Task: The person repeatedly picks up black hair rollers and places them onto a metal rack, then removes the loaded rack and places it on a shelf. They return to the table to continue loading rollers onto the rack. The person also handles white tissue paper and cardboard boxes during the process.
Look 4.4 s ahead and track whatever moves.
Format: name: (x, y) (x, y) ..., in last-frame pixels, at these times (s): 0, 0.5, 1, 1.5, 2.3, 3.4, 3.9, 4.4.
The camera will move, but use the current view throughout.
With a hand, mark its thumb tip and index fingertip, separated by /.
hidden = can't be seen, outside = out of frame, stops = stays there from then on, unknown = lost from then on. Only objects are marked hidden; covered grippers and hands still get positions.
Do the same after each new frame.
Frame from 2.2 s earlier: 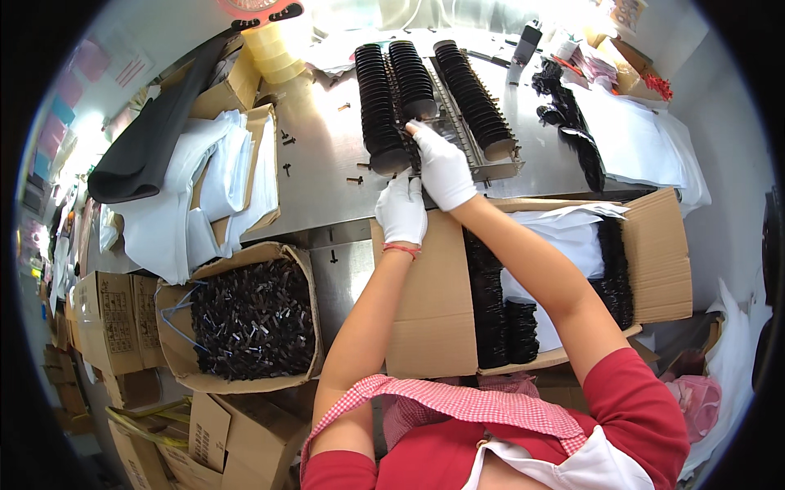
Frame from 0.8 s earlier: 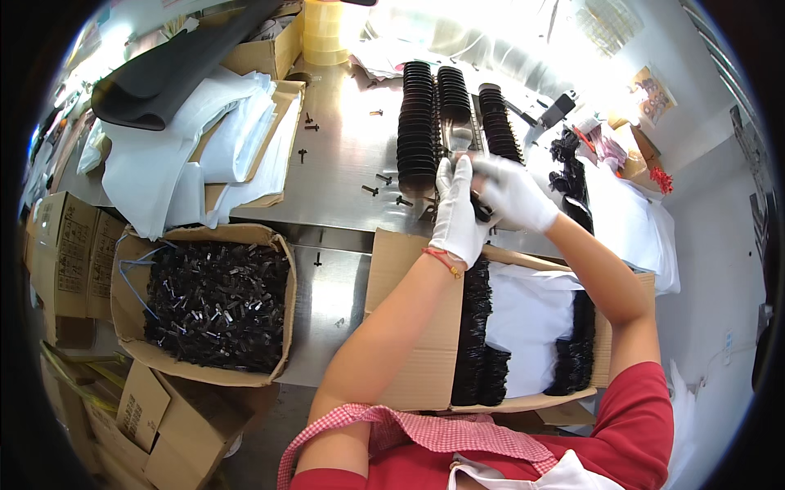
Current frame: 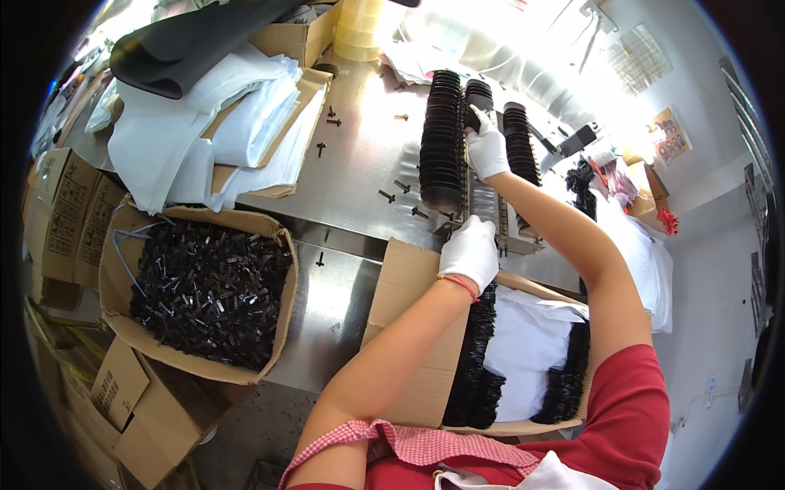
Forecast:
stack of dark lenses: (478, 100) (500, 207) (483, 239) (485, 240) (568, 353) (571, 374) stops
stack of dark lenses: (442, 141) (442, 141) (442, 141) (442, 141) (442, 141) (442, 141) (452, 133) (479, 216)
left hand: (485, 243)/(485, 240) (496, 176)/(484, 174) (489, 250)/(489, 234) (489, 245)/(491, 229) (562, 321)/(558, 309) (430, 197)/(408, 161) (424, 196)/(412, 182) (422, 164)/(407, 126)
right hand: (469, 131)/(470, 108) (502, 194)/(489, 174) (462, 102)/(461, 88) (476, 78)/(471, 64) (560, 359)/(558, 336) (466, 236)/(471, 228) (459, 241)/(484, 204) (461, 227)/(466, 196)

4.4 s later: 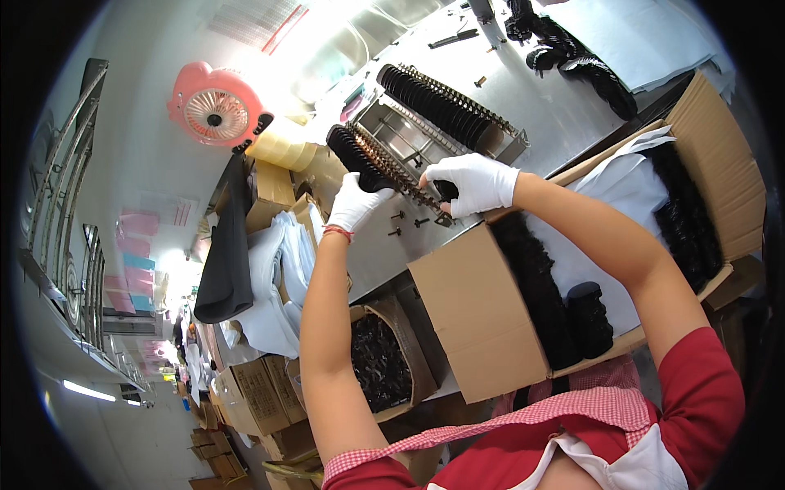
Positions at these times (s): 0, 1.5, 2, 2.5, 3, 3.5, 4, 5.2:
stack of dark lenses: (444, 190) (462, 203) (420, 192) (459, 204) (456, 170) (550, 264) (588, 293) (586, 303)
stack of dark lenses: (438, 108) (438, 108) (438, 108) (438, 108) (438, 108) (438, 108) (438, 108) (439, 90)
left hand: (391, 190)/(362, 176) (385, 162)/(372, 164) (410, 183)/(418, 181) (367, 149)/(352, 121) (366, 155)/(362, 146) (553, 241)/(546, 213) (590, 278)/(581, 264) (489, 129)/(470, 118)
right hand: (445, 208)/(425, 185) (465, 217)/(446, 203) (417, 217)/(403, 172) (467, 227)/(444, 201) (445, 197)/(432, 152) (546, 289)/(537, 203) (605, 262)/(583, 260) (483, 239)/(466, 204)

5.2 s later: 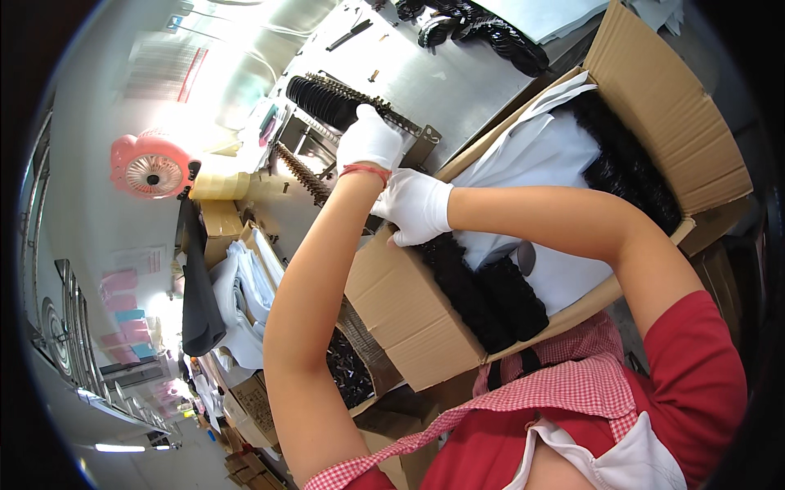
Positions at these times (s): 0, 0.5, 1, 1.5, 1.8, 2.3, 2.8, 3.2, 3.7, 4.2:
stack of dark lenses: (325, 103) (375, 161) (378, 175) (361, 164) (363, 159) (363, 143) (362, 160) (365, 163) (344, 142) (444, 225)
left hand: (381, 127)/(364, 120) (356, 176)/(358, 172) (361, 115)/(328, 113) (351, 152)/(348, 143) (327, 113)/(297, 105) (331, 118)/(323, 120) (322, 92)/(300, 75) (311, 78)/(303, 72) (332, 136)/(333, 128) (450, 210)/(435, 182)
right hand: (396, 237)/(375, 206) (372, 175)/(356, 153) (392, 185)/(369, 173) (357, 192)/(333, 135) (367, 177)/(351, 147) (353, 162)/(357, 120) (374, 175)/(354, 159) (383, 178)/(357, 168) (345, 166)/(334, 116) (457, 252)/(429, 218)

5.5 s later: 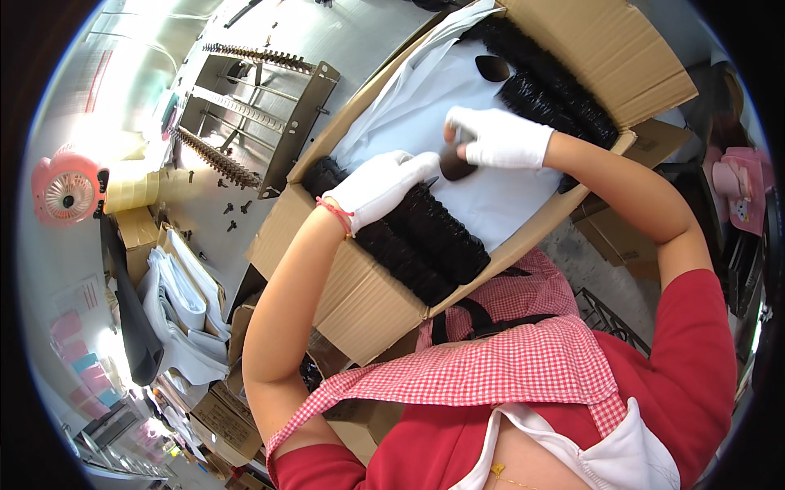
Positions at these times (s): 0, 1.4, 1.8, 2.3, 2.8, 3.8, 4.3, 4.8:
metal rack: (249, 116) (249, 116) (249, 116) (249, 116) (249, 116) (153, 247) (222, 367) (269, 370)
stack of dark lenses: (399, 196) (400, 197) (398, 200) (383, 177) (386, 185) (393, 201) stops
single dark lens: (492, 67) (492, 67) (445, 98) (381, 148) hidden hidden hidden hidden
thin metal wire rod: hidden hidden hidden hidden hidden (188, 272) (267, 163) (231, 191)
left hand: (421, 167)/(417, 160) (420, 179)/(406, 179) (425, 176)/(402, 175) (382, 146)/(378, 138) (428, 164)/(412, 166) (167, 323)/(101, 328) (231, 396)/(189, 388) (275, 392)/(236, 375)
right hand: (461, 152)/(453, 141) (447, 107)/(454, 97) (493, 72)/(488, 66) (380, 168)/(394, 180) (300, 109)/(283, 100) (195, 262)/(234, 187) (209, 122)/(213, 132) (234, 138)/(233, 131)

